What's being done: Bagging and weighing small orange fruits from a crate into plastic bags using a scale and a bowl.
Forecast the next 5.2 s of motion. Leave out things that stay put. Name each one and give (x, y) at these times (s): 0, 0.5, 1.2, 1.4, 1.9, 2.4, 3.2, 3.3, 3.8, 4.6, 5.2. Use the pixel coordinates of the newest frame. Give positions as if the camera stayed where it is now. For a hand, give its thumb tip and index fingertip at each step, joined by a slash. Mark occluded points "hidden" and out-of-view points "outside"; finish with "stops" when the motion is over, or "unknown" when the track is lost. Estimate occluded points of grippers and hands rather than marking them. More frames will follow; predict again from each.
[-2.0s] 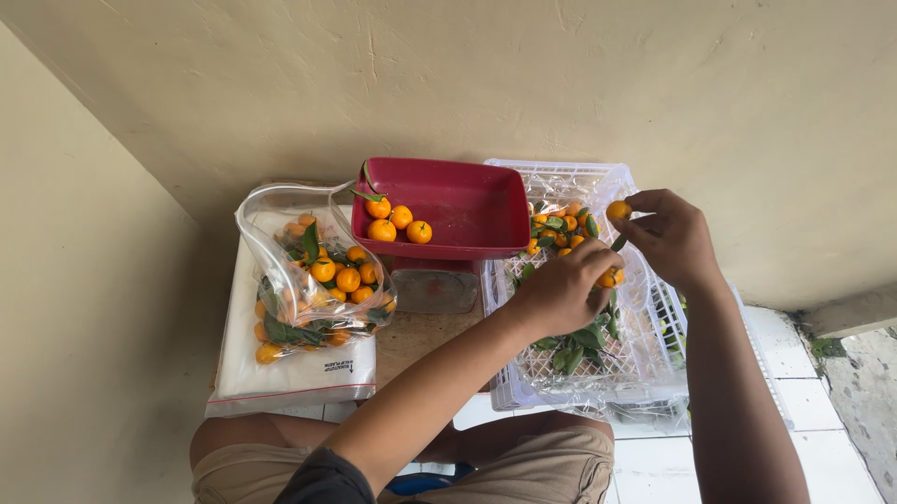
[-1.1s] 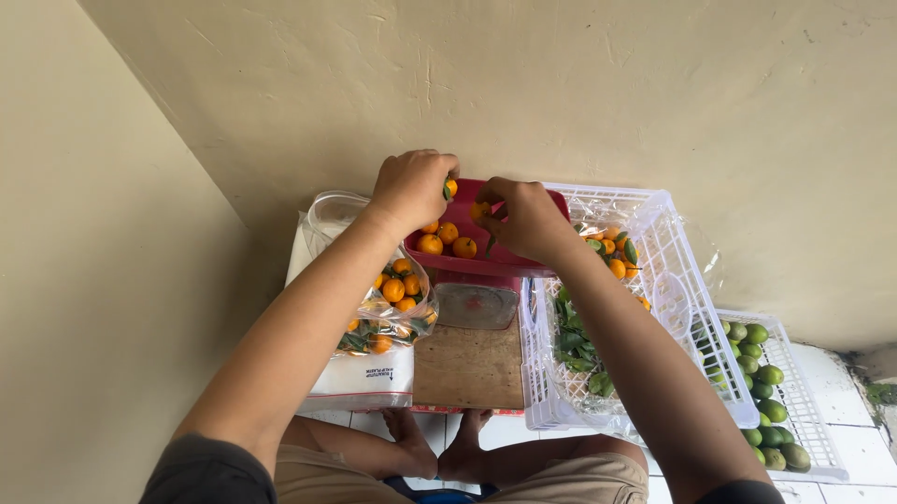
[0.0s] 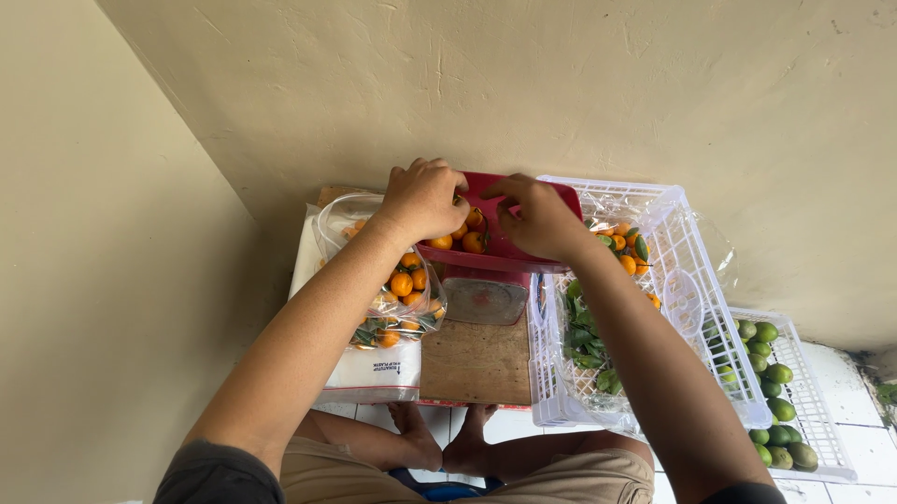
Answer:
small orange: hidden hidden hidden hidden hidden hidden (605, 295) (605, 296) (606, 298) (618, 289) (651, 311)
small orange: hidden hidden hidden hidden (626, 296) (615, 277) (622, 292) (621, 293) (617, 299) (632, 291) (641, 270)
left hand: (462, 202)/(462, 189) (610, 226)/(614, 205) (595, 314)/(596, 293) (592, 315)/(590, 302) (599, 312)/(594, 296) (610, 302)/(602, 280) (603, 306)/(593, 278) (603, 305)/(594, 280) (604, 307)/(595, 278) (613, 299)/(618, 279) (649, 326)/(661, 297)
right hand: (503, 211)/(480, 196) (663, 199)/(650, 190) (632, 298)/(631, 271) (631, 312)/(635, 281) (619, 303)/(625, 290) (612, 277)/(611, 280) (621, 305)/(621, 278) (618, 306)/(616, 283) (613, 313)/(613, 293) (638, 298)/(624, 279) (642, 281)/(632, 257)

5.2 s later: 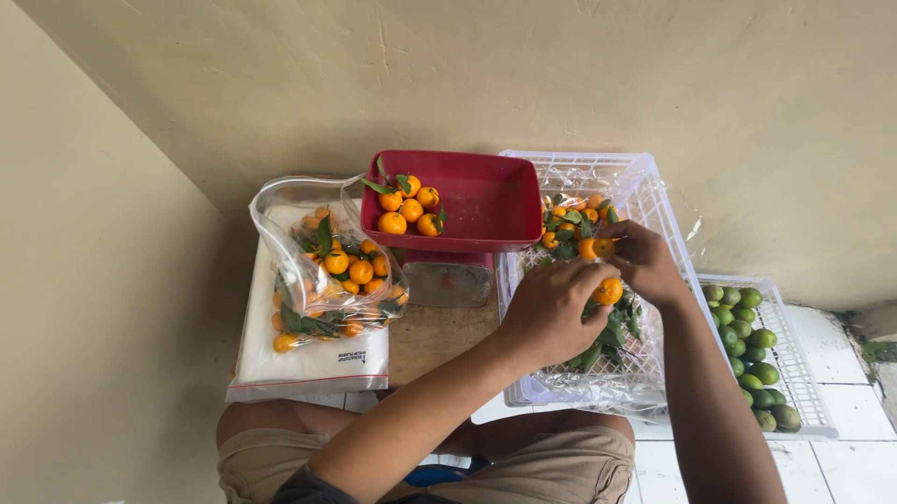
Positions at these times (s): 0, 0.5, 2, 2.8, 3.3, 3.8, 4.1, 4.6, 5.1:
small orange: (607, 290) (468, 161) (434, 178) stops
small orange: (604, 246) (602, 213) hidden (447, 207) stops
small orange with large leaf: hidden hidden hidden hidden hidden (588, 250) (585, 251) (587, 262) (588, 268)
left hand: (602, 306)/(615, 275) (471, 179)/(463, 153) (425, 183)/(430, 174) (424, 178)/(425, 170) (619, 247)/(632, 235) (569, 288)/(566, 277) (568, 300)/(560, 288) stops
right hand: (605, 258)/(595, 233) (599, 230)/(612, 208) (456, 209)/(443, 193) (459, 194)/(444, 170) (606, 190)/(604, 181) (577, 255)/(578, 242) (576, 269)/(586, 239) (583, 274)/(590, 245) (580, 279)/(584, 260)

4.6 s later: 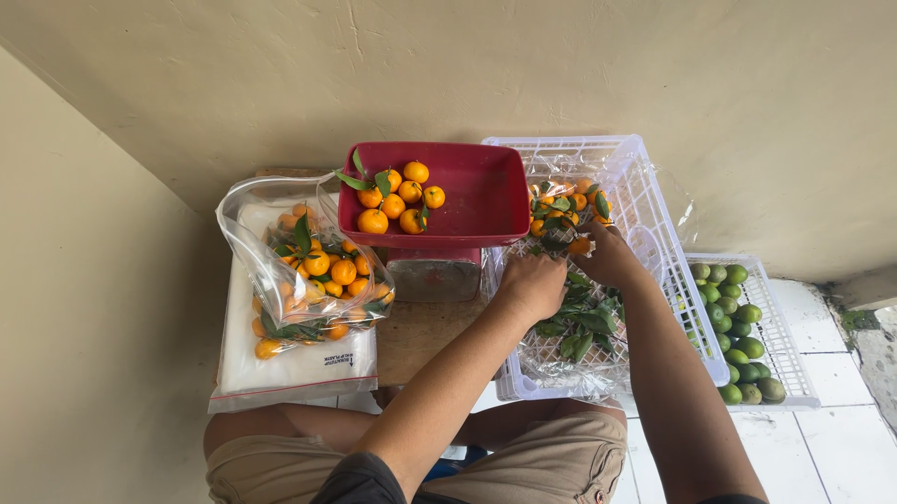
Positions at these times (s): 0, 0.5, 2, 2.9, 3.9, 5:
small orange with leaf: hidden hidden (551, 228) (556, 237) (587, 251) (438, 205)
small orange with large leaf: (579, 246) (580, 253) hidden hidden (624, 196) hidden
left hand: (562, 288)/(553, 278) (563, 287)/(554, 276) (553, 242)/(544, 208) (555, 250)/(552, 220) (585, 263)/(593, 235) (432, 217)/(445, 192)
right hand: (575, 259)/(582, 229) (573, 264)/(576, 244) (562, 252)/(554, 224) (553, 258)/(562, 252) (615, 206)/(621, 181) (458, 175)/(447, 166)

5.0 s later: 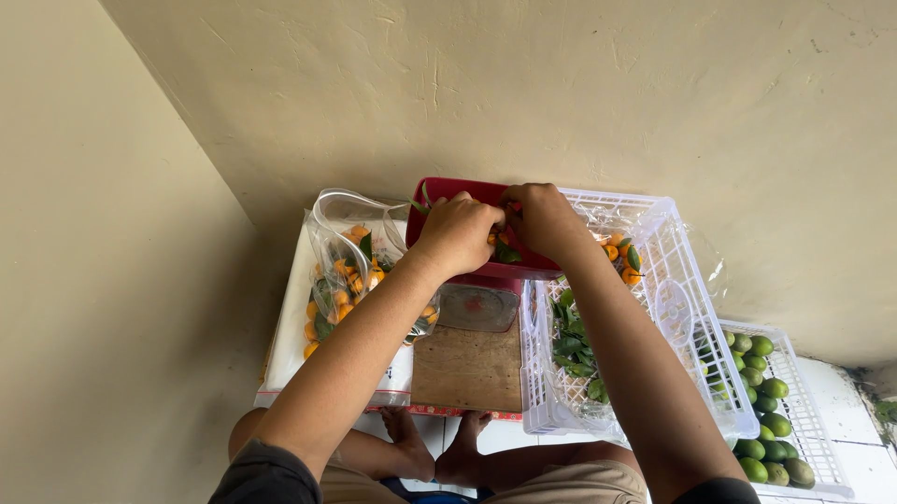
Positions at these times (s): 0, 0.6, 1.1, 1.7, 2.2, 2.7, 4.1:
left hand: (487, 248)/(500, 227) (490, 250)/(495, 231) (433, 235)/(450, 202) (416, 232)/(424, 211) (445, 244)/(466, 222) (565, 342)/(602, 342) (587, 328)/(580, 318)
right hand: (511, 214)/(501, 205) (522, 224)/(508, 207) (509, 247)/(504, 237) (507, 244)/(496, 227) (526, 239)/(519, 218) (638, 231)/(636, 218) (590, 301)/(593, 265)

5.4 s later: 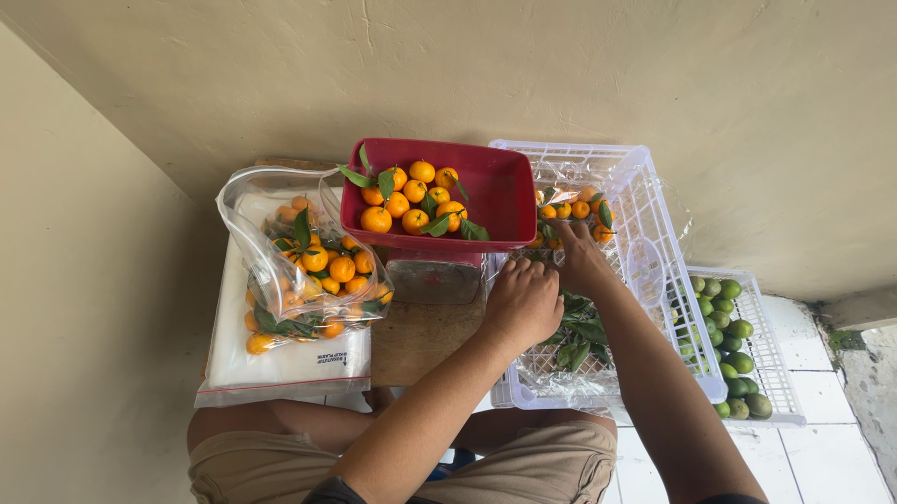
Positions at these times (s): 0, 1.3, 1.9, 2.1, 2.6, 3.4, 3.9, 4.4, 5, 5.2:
small orange: hidden hidden (564, 259) (562, 272) (562, 282) (569, 285) (518, 245) (480, 208) (483, 208) (484, 202)
small orange with leaf: hidden (551, 257) (579, 274) (581, 284) (586, 285) (597, 236) (541, 195) hidden hidden hidden
left hand: (561, 298)/(547, 286) (560, 298)/(549, 283) (557, 289)/(554, 243) (564, 293)/(558, 260) (567, 292)/(565, 271) (573, 308)/(574, 274) (522, 260)/(528, 234) (479, 223)/(480, 203) (478, 223)/(483, 200) (485, 219)/(490, 185)
right hand: (550, 268)/(548, 221) (547, 272)/(538, 249) (583, 281)/(567, 268) (589, 289)/(571, 276) (595, 283)/(573, 273) (603, 244)/(592, 222) (544, 218)/(542, 184) (497, 196)/(490, 181) (498, 219)/(488, 188) (499, 213)/(494, 185)

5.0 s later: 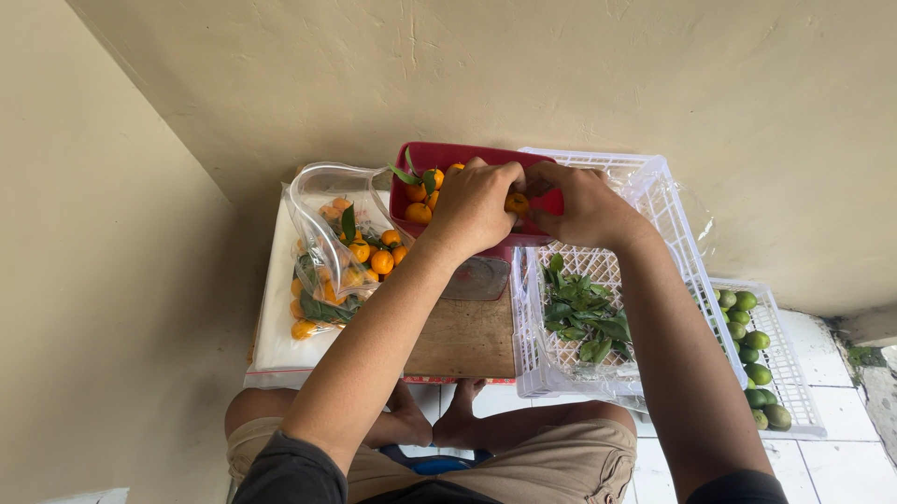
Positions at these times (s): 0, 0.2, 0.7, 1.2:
small orange: (517, 204) (519, 198) (569, 177) (569, 284)
left hand: (512, 218)/(518, 197) (520, 214)/(525, 183) (461, 186)/(454, 159) (323, 244)/(318, 243)
right hand: (531, 215)/(522, 187) (533, 209)/(528, 183) (576, 188)/(578, 154) (581, 274)/(580, 259)

